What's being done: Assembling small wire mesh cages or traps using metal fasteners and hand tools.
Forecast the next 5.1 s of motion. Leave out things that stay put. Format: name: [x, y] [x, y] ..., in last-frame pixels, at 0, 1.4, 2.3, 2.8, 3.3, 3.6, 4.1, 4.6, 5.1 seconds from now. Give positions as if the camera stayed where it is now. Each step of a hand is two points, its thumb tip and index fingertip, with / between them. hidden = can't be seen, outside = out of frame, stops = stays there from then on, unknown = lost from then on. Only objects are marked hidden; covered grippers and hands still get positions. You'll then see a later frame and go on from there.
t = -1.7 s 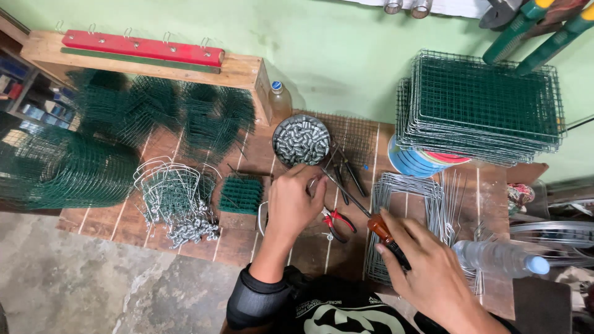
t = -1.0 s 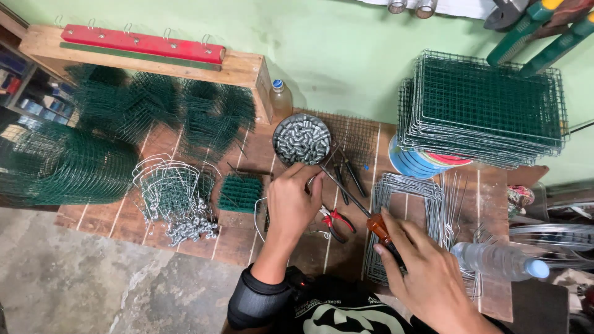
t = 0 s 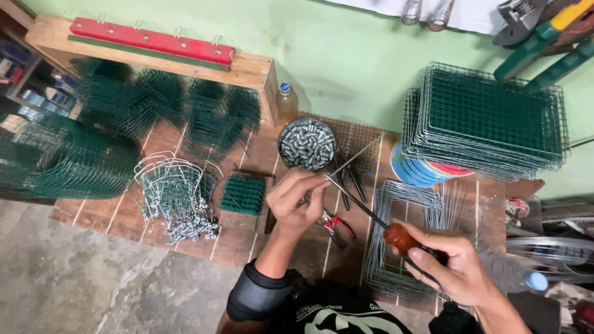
orange-handled screwdriver-like tool: [388, 228] [393, 237] [387, 232] [403, 226] [392, 229] [391, 227] [385, 227] stops
bent wire piece: [332, 173] [346, 185] [336, 169] [343, 168] [341, 166] [341, 163] [336, 161] [337, 162] [336, 166]
left hand: [323, 178]/[321, 177] [340, 183]/[343, 176] [329, 171]/[323, 170] [341, 174]/[334, 169] [335, 174]/[335, 162] [335, 175]/[333, 161] [333, 172]/[332, 158] [331, 172]/[332, 165] [329, 173]/[329, 169]
right hand: [411, 254]/[399, 223] [430, 249]/[392, 240] [418, 254]/[395, 230] [430, 249]/[420, 229] [420, 253]/[398, 228] [415, 253]/[396, 227] [408, 252]/[391, 225] [410, 253]/[392, 229] [409, 255]/[391, 230]

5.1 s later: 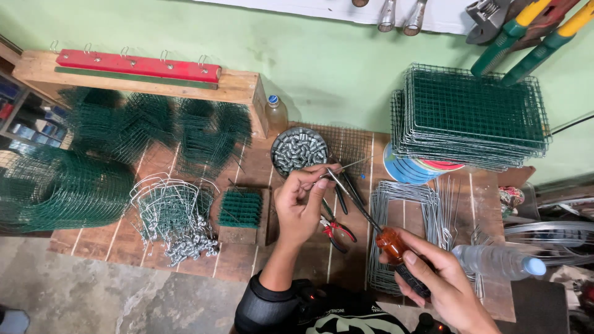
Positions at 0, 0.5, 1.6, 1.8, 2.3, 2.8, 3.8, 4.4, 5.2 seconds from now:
orange-handled screwdriver-like tool: [381, 232] [377, 235] [366, 243] [368, 240] [370, 230] [369, 223] [385, 221] [377, 228] [382, 241]
bent wire piece: [329, 173] [325, 177] [312, 185] [313, 185] [319, 179] [314, 176] [330, 180] [331, 191] [341, 230]
left hand: [324, 180]/[324, 176] [317, 183]/[318, 178] [304, 191]/[304, 188] [307, 192]/[305, 188] [313, 185]/[314, 180] [311, 182]/[308, 170] [326, 188]/[327, 177] [330, 192]/[332, 185] [333, 220]/[337, 182]
right hand: [408, 254]/[389, 231] [403, 261]/[387, 233] [382, 267]/[373, 240] [386, 265]/[381, 236] [397, 272]/[377, 224] [395, 259]/[378, 214] [402, 254]/[393, 214] [384, 246]/[388, 228] [379, 239]/[384, 223]

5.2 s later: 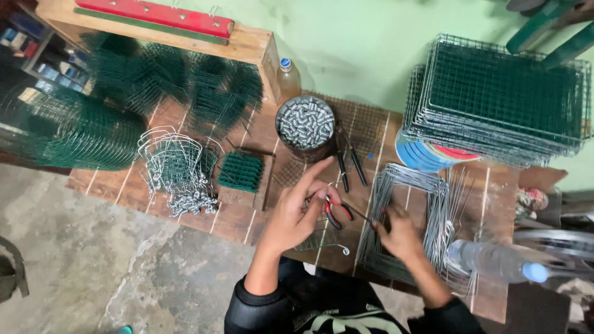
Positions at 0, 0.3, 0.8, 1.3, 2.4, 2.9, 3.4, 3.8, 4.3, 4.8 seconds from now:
orange-handled screwdriver-like tool: [379, 225] hidden hidden hidden [361, 223] [361, 223] hidden hidden hidden hidden
bent wire piece: [327, 206] [325, 196] [301, 182] [312, 184] [335, 194] [324, 184] [290, 189] [270, 170] stops
left hand: [321, 195]/[330, 156] [314, 198]/[335, 160] [302, 180]/[305, 177] [306, 184]/[314, 175] [322, 198]/[333, 186] [317, 185]/[325, 173] [281, 190]/[288, 170] [256, 170]/[260, 159] [258, 166]/[263, 155] [260, 165]/[267, 154]
right hand: [376, 223]/[383, 208] [346, 205]/[350, 176] [320, 186]/[332, 187] [327, 187]/[328, 177] [356, 203]/[353, 190] [343, 186]/[343, 180] [305, 184]/[298, 169] [311, 133]/[306, 120] [318, 145]/[314, 127] [314, 144]/[313, 133]

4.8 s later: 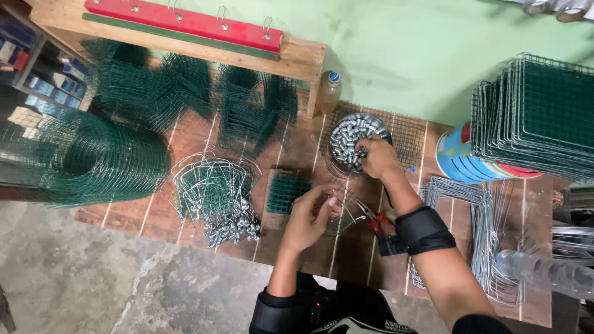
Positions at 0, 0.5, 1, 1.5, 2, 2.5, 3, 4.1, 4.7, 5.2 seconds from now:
bent wire piece: [343, 206] [348, 202] [352, 206] [354, 203] [355, 202] [359, 205] [348, 215] [346, 204] [355, 204] [363, 209]
small metal sinker bead: hidden hidden [367, 148] [370, 146] [389, 158] [394, 160] hidden hidden hidden hidden
left hand: [333, 199]/[338, 186] [334, 195]/[339, 183] [338, 192]/[341, 179] [338, 187]/[340, 176] [344, 180]/[342, 170] [344, 185]/[341, 177] [335, 189]/[331, 177] [330, 180]/[328, 170] [338, 177]/[337, 167] [344, 182]/[341, 176]
right hand: [361, 162]/[359, 149] [363, 156]/[361, 149] [372, 143]/[362, 142] [374, 146]/[367, 139] [391, 165]/[387, 150] [399, 167]/[393, 151] [395, 141]/[394, 132] [358, 158]/[363, 150] [394, 145]/[381, 139] [393, 159]/[384, 148]

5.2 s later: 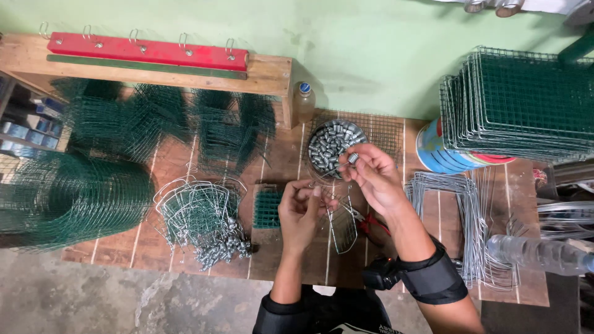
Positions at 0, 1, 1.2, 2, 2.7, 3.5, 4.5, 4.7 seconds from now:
orange-handled screwdriver-like tool: hidden hidden hidden hidden [415, 237] [453, 229] [521, 276] [497, 250]
bent wire piece: [339, 213] [348, 213] [333, 209] [396, 227] [394, 230] [375, 230] [367, 230] [362, 220]
small metal sinker bead: [353, 159] [324, 189] [332, 196] [371, 231] [413, 270] hidden hidden hidden
left hand: [317, 189]/[314, 183] [334, 199]/[330, 179] [323, 193]/[341, 188] [393, 218]/[399, 216] [411, 239]/[408, 239] [423, 254]/[428, 243] [445, 290]/[445, 286] [443, 280]/[444, 277]
right hand: [360, 162]/[351, 152] [338, 179]/[336, 172] [347, 178]/[347, 159] [403, 209]/[395, 205] [413, 243]/[412, 238] [464, 243]/[455, 223] [561, 304]/[523, 263] [540, 266]/[502, 237]

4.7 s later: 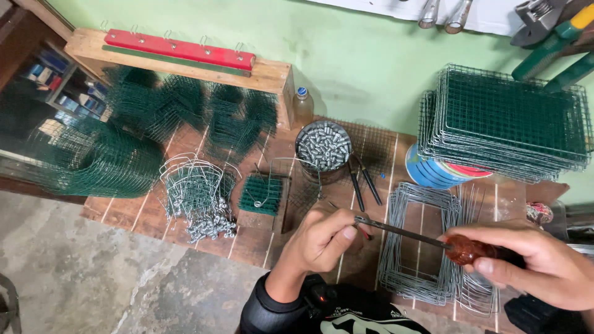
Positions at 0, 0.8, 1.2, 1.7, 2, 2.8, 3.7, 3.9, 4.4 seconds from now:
orange-handled screwdriver-like tool: [447, 247] [446, 239] [446, 243] [451, 235] [450, 232] [440, 259] [448, 261] [453, 257] [450, 268]
bent wire piece: [297, 173] [309, 168] [308, 161] [307, 154] [302, 162] [303, 169] [311, 177] [345, 182] [339, 194]
left hand: [354, 228]/[363, 233] [369, 217]/[367, 223] [371, 213]/[369, 220] [380, 206]/[376, 212] [385, 200]/[377, 208] [377, 208]/[366, 216] [390, 215]/[378, 224] [397, 214]/[392, 221] [390, 214]/[381, 213]
right hand: [483, 263]/[455, 236] [472, 259]/[454, 225] [471, 261]/[452, 238] [472, 257]/[463, 232] [458, 251]/[467, 220] [461, 284]/[460, 249] [459, 286]/[458, 246] [460, 279]/[466, 245] [463, 298]/[458, 275]

